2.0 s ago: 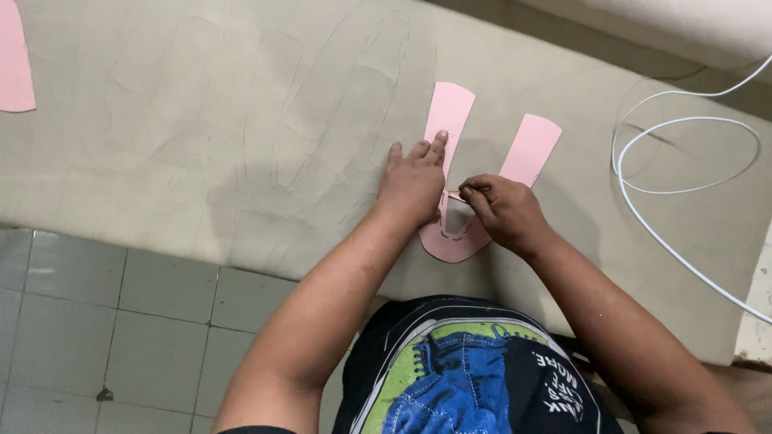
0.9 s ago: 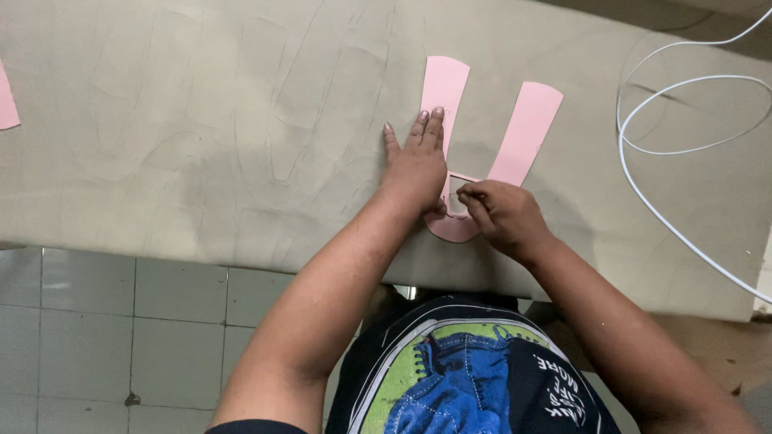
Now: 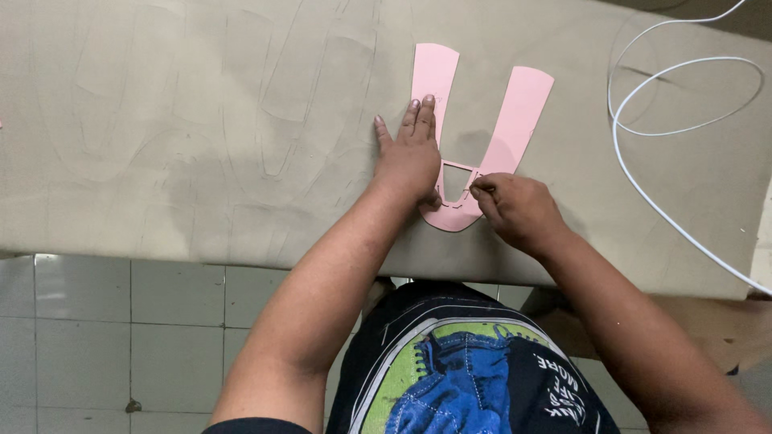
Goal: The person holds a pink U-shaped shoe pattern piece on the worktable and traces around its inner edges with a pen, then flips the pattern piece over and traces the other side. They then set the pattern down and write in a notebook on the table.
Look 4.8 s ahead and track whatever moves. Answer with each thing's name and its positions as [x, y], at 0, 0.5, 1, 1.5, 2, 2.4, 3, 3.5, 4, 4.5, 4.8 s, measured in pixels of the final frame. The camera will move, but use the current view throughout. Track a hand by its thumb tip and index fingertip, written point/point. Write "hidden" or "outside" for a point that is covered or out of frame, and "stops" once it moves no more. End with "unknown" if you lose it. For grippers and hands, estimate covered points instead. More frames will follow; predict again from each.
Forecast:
pink U-shaped shoe pattern: [495, 164] [499, 167] [496, 167] [498, 155] [497, 161] [496, 165] [487, 178] [493, 176] [491, 186] stops
thin pen: [475, 187] [457, 204] [468, 201] [490, 175] [483, 180] [489, 184] [494, 145] [506, 97] [510, 102] [516, 88] [528, 89]
right hand: [479, 187]/[480, 183] [460, 207]/[459, 201] [469, 204]/[470, 200] [493, 176]/[491, 173] [484, 183]/[485, 182] [487, 186]/[488, 185] [496, 141]/[497, 139] [506, 96]/[506, 94] [510, 95]/[511, 95] [521, 85]/[520, 85] [530, 88]/[530, 86]

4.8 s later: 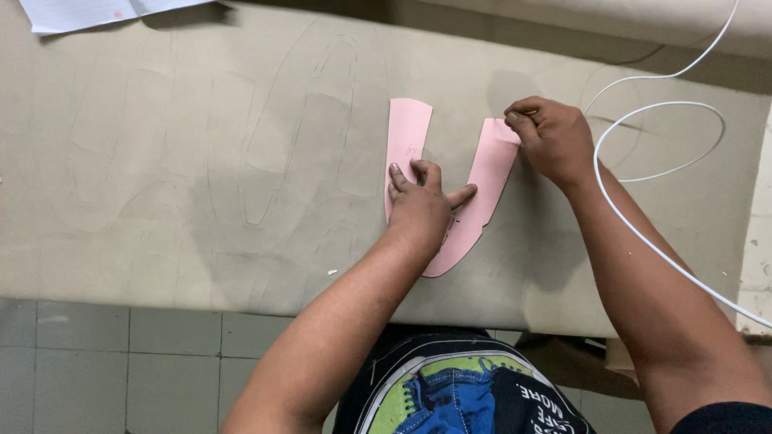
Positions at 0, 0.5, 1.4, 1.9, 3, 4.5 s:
pink U-shaped shoe pattern: [480, 207] [478, 206] [477, 204] [473, 199] stops
thin pen: [511, 116] [539, 124] [500, 206] [507, 182] [486, 225] [407, 238]
left hand: [439, 225]/[473, 182] [434, 224]/[471, 182] [429, 230]/[472, 181] [442, 216]/[473, 175] [432, 226]/[473, 172] [400, 211]/[413, 170]
right hand: [513, 115]/[513, 113] [537, 120]/[537, 123] [504, 206]/[504, 202] [508, 185]/[510, 181] [484, 233]/[486, 227] [409, 242]/[406, 234]

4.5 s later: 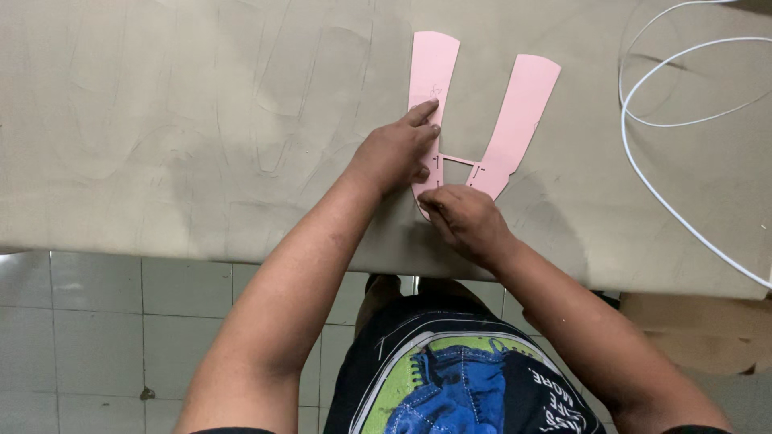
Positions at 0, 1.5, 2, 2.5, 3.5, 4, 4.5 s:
pink U-shaped shoe pattern: [498, 162] [508, 130] [478, 189] [503, 141] [498, 155] stops
thin pen: [425, 204] [404, 141] [451, 111] [443, 170] [445, 187] [450, 205] [464, 203]
left hand: [417, 176]/[435, 129] [448, 218]/[443, 189] [427, 207]/[431, 186] [436, 219]/[425, 175] stops
right hand: [427, 209]/[425, 199] [411, 148]/[409, 146] [451, 116]/[453, 112] [442, 172]/[444, 166] [445, 188]/[442, 182] [455, 210]/[450, 202] [465, 210]/[464, 201]

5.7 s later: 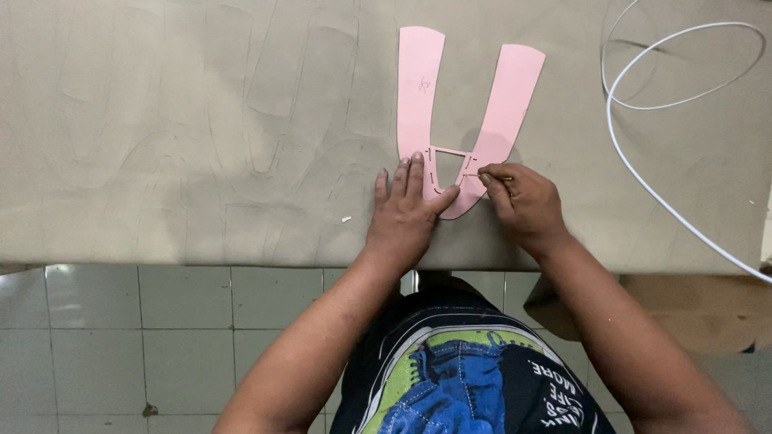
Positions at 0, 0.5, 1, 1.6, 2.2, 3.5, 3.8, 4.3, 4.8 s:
thin pen: [482, 175] [468, 190] [486, 159] [480, 168] [491, 164] [493, 176] [563, 197] [565, 190] [552, 59]
left hand: [432, 206]/[455, 184] [434, 209]/[456, 188] [432, 207]/[458, 182] [434, 208]/[459, 181] [434, 209]/[459, 181] [430, 221]/[434, 178] stops
right hand: [485, 179]/[484, 173] [471, 193]/[473, 188] [491, 162]/[489, 157] [479, 168]/[482, 164] [493, 163]/[495, 160] [507, 158]/[496, 153] [555, 201]/[561, 184] [546, 197]/[564, 179] [523, 75]/[549, 27]

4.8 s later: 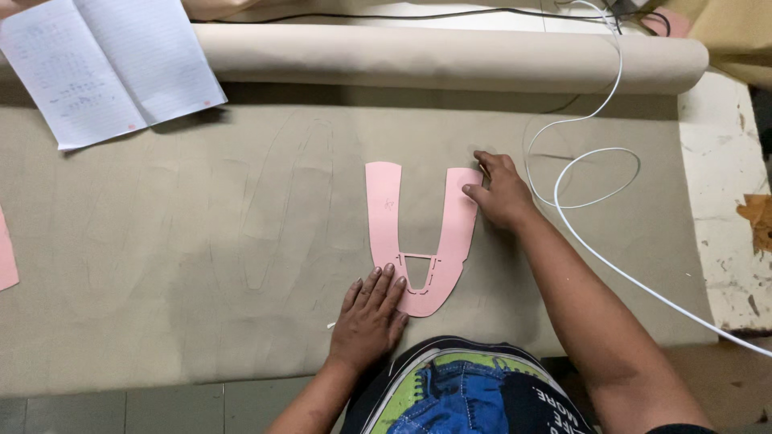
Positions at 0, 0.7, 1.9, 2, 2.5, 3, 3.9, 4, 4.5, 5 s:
pink U-shaped shoe pattern: [455, 251] [491, 168] [500, 164] [501, 164] [502, 163] [504, 164] stops
thin pen: [485, 172] [528, 237] [538, 224] [538, 223] [538, 221] [541, 224] [540, 222] [539, 221] [541, 222] [541, 236]
left hand: [405, 315]/[399, 278] [394, 277]/[371, 242] [412, 247]/[403, 215] [412, 246]/[403, 215] [413, 245]/[401, 215] [410, 241]/[400, 217] [413, 238]/[408, 218] stops
right hand: [463, 187]/[477, 149] [508, 245]/[514, 227] [518, 232]/[525, 226] [517, 231]/[524, 226] [518, 230]/[523, 220] [520, 230]/[524, 221] [521, 230]/[529, 219] [520, 231]/[528, 219] [521, 230]/[529, 219] [526, 252]/[530, 224]

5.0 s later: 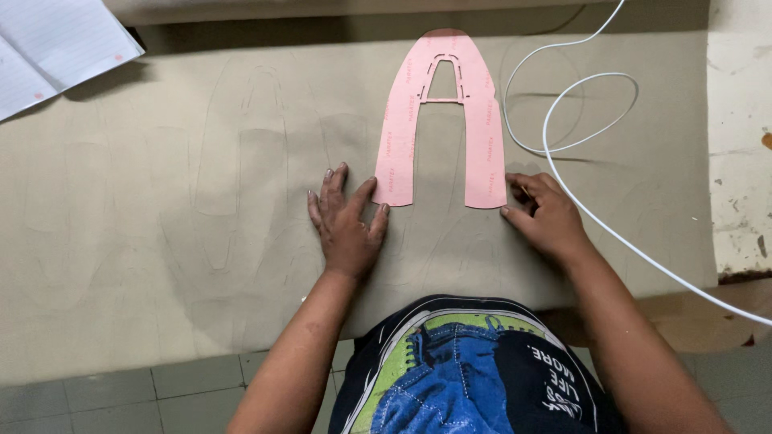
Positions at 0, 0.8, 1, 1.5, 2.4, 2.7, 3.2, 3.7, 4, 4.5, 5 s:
pink U-shaped shoe pattern: [482, 112] [486, 103] [487, 102] [479, 128] [478, 107] [479, 108] [480, 108] [476, 74] [481, 104] stops
thin pen: [520, 193] [522, 186] [518, 179] hidden hidden hidden hidden [468, 99] [523, 166] hidden hidden
left hand: [386, 209]/[372, 182] [390, 202]/[377, 176] [390, 201]/[377, 174] [394, 202]/[373, 171] [408, 202]/[387, 170] [413, 200]/[387, 169] [413, 201]/[386, 171] [413, 201]/[400, 174] [430, 188]/[411, 170] [459, 198]/[441, 161] [465, 175]/[453, 141]
right hand: [504, 212]/[508, 180] [509, 199]/[514, 174] [505, 186]/[509, 168] [439, 61]/[451, 22] [429, 61]/[444, 13] [431, 62]/[444, 14] [435, 64]/[446, 9] [466, 115]/[460, 99] [513, 169]/[507, 161] [391, 171]/[387, 167] [378, 180]/[377, 181]

